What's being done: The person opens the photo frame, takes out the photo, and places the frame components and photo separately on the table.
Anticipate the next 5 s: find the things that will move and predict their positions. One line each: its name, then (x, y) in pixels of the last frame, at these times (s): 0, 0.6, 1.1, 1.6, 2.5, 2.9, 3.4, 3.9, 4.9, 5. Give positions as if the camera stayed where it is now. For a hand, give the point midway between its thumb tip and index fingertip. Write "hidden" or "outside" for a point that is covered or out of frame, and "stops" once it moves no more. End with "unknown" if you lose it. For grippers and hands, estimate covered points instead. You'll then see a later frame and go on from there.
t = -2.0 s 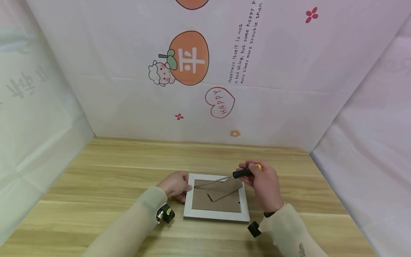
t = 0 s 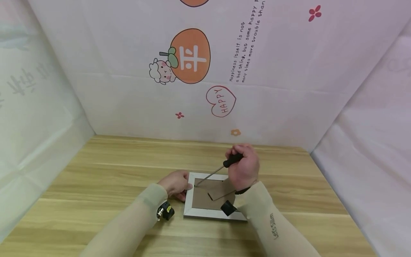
white photo frame with brown backing: (216, 195) (214, 194) (215, 193) (208, 192) (216, 195) stops
black and yellow screwdriver: (224, 166) (211, 163) (217, 162) (206, 159) (223, 164) (227, 170) (235, 178) (240, 184) (266, 206) (269, 207)
right hand: (242, 148) (221, 141) (228, 143) (210, 139) (234, 149) (241, 162) (252, 175) (259, 184) (284, 215) (288, 216)

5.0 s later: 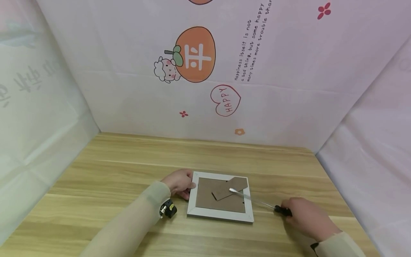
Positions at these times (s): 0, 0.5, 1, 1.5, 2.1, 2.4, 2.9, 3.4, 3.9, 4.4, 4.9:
black and yellow screwdriver: (273, 208) (305, 209) (309, 210) (316, 211) stops
left hand: (198, 186) (197, 186) (197, 186) (198, 186) (200, 185) (202, 187) (202, 186) (200, 176) (200, 180) (196, 181) (194, 189)
right hand: (292, 218) (320, 219) (316, 213) (253, 204) (247, 206) (247, 207) (247, 207) (247, 206) (248, 202) (244, 214) (249, 215)

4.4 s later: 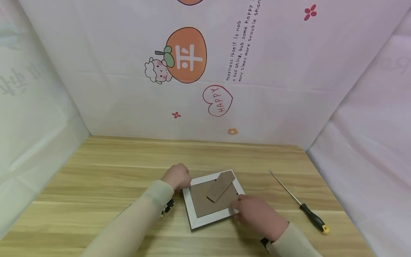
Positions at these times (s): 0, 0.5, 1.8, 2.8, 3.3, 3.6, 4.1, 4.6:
black and yellow screwdriver: (301, 205) (301, 205) (301, 205) (301, 205) (301, 205) (305, 207) (300, 197) (298, 189)
left hand: (190, 182) (188, 190) (194, 221) (198, 191) stops
right hand: (238, 212) (243, 214) (235, 196) (235, 196) (274, 208) (309, 212) (314, 215) (313, 205)

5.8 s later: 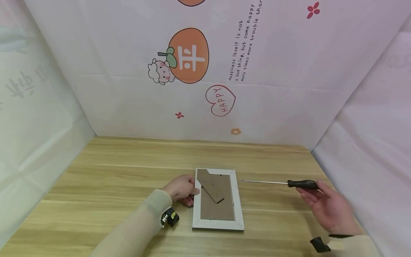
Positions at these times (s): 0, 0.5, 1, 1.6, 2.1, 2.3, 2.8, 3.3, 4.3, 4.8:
black and yellow screwdriver: (287, 183) (262, 190) (251, 195) hidden hidden (241, 207) hidden hidden (233, 180) (228, 166)
right hand: (319, 182) (295, 190) (273, 197) (255, 210) (258, 219) (263, 221) (259, 204) (261, 201) (260, 176) (248, 155)

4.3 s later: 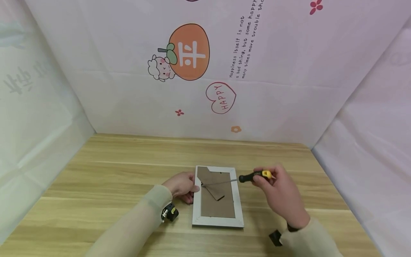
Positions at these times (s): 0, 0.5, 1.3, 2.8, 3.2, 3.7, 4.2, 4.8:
white photo frame with brown backing: (217, 196) (217, 195) (217, 195) (213, 195) (215, 195) (211, 202) (212, 204) (212, 193)
black and yellow screwdriver: (238, 179) (231, 166) (234, 170) (202, 152) (216, 155) (201, 153) (200, 155) (200, 159)
right hand: (260, 174) (249, 153) (251, 158) (197, 143) (218, 133) (198, 133) (195, 136) (197, 140)

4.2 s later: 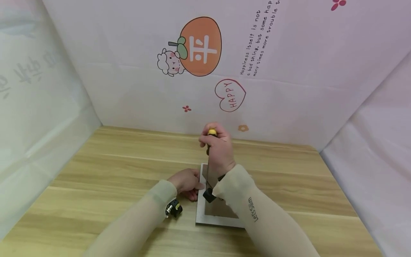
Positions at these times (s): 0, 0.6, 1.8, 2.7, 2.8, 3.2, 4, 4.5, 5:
white photo frame with brown backing: (217, 203) (217, 193) (221, 194) stops
black and yellow screwdriver: (209, 155) (209, 158) (262, 202) (293, 207) (298, 208) (304, 209) stops
right hand: (204, 134) (206, 139) (277, 209) (307, 220) (313, 221) (317, 221) (243, 191) stops

